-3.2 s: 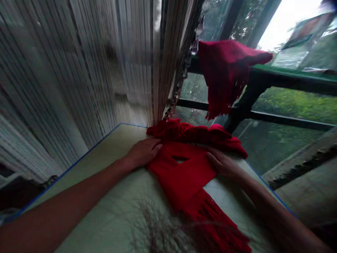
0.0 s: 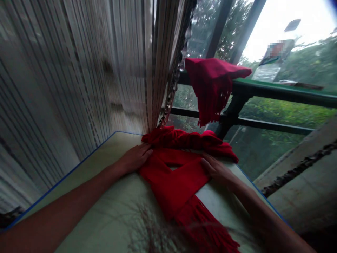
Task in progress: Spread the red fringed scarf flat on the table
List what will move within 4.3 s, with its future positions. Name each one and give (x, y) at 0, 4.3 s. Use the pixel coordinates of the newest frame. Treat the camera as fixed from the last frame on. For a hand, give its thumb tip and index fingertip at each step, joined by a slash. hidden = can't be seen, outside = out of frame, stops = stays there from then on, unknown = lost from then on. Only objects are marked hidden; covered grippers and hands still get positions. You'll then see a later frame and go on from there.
folded red fringed scarf: (176, 186) (203, 80)
left hand: (151, 150)/(152, 145) (182, 52)/(178, 52)
right hand: (201, 159)/(199, 152) (232, 60)/(233, 65)

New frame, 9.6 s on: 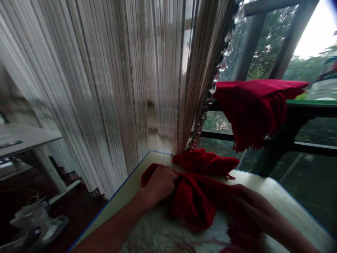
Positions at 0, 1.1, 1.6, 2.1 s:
long rumpled red fringed scarf: (195, 197) (199, 186) (188, 183) (189, 176)
left hand: (171, 181)/(175, 185) (204, 194)/(199, 180) unknown
right hand: (231, 194)/(224, 192) (208, 207)/(201, 189) (236, 184)/(232, 179) (234, 185)/(228, 185)

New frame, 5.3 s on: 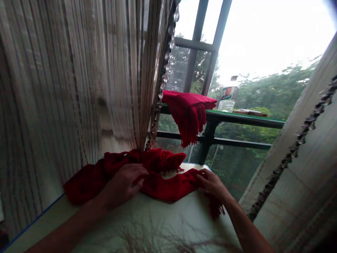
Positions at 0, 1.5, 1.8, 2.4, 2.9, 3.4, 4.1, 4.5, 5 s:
long rumpled red fringed scarf: (153, 185) (157, 193) (157, 194) (158, 193) (158, 194) (158, 192) (158, 193) (166, 193) (164, 194)
left hand: (141, 182)/(148, 174) (150, 201)/(152, 201) (151, 206)/(152, 203) (151, 198)/(152, 197) (152, 197)/(152, 197) (151, 195)/(150, 196) (152, 197)/(149, 199) (161, 194)/(159, 194) (156, 205)/(158, 201)

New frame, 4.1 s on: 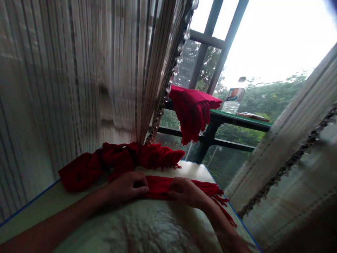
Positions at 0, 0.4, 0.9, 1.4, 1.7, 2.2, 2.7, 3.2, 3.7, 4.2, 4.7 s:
long rumpled red fringed scarf: (155, 187) (162, 188) (160, 189) (158, 189) (159, 189) (158, 190) (159, 189) (159, 186) (157, 186) (157, 189) (151, 188)
left hand: (149, 190)/(145, 192) (158, 188)/(156, 189) (152, 199)/(154, 194) (152, 196)/(150, 197) (153, 193)/(150, 194) (153, 187)/(152, 189) (153, 197)/(152, 191) (151, 193)/(152, 193) (152, 187)/(151, 191) (149, 170)/(150, 173) (142, 188)/(147, 179)
right hand: (170, 195)/(170, 194) (172, 197)/(171, 195) (173, 199)/(171, 196) (169, 201)/(168, 197) (169, 196)/(168, 196) (167, 190)/(169, 194) (165, 183)/(170, 188) (172, 193)/(168, 189) (175, 185)/(175, 190) (175, 175)/(178, 178) (184, 186)/(179, 188)

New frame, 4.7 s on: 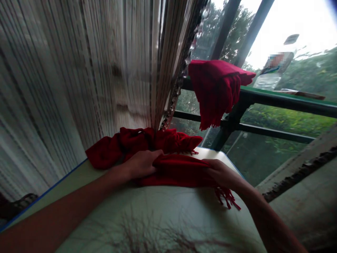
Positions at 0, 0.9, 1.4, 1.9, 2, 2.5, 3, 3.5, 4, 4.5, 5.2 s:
long rumpled red fringed scarf: (168, 171) (172, 169) (168, 165) (182, 174) (182, 174) (176, 168) (179, 173) (170, 174) (169, 180) (161, 173) (163, 179)
left hand: (160, 170)/(164, 162) (162, 175)/(165, 171) (170, 163)/(172, 160) (172, 198)/(176, 193) (171, 198)/(177, 193) (166, 177)/(166, 171) (173, 176)/(173, 177) (176, 178)/(168, 175) (176, 176)/(171, 174) (167, 156)/(167, 159) (172, 178)/(175, 167)
right hand: (203, 170)/(197, 172) (210, 167)/(200, 159) (173, 178)/(170, 175) unknown

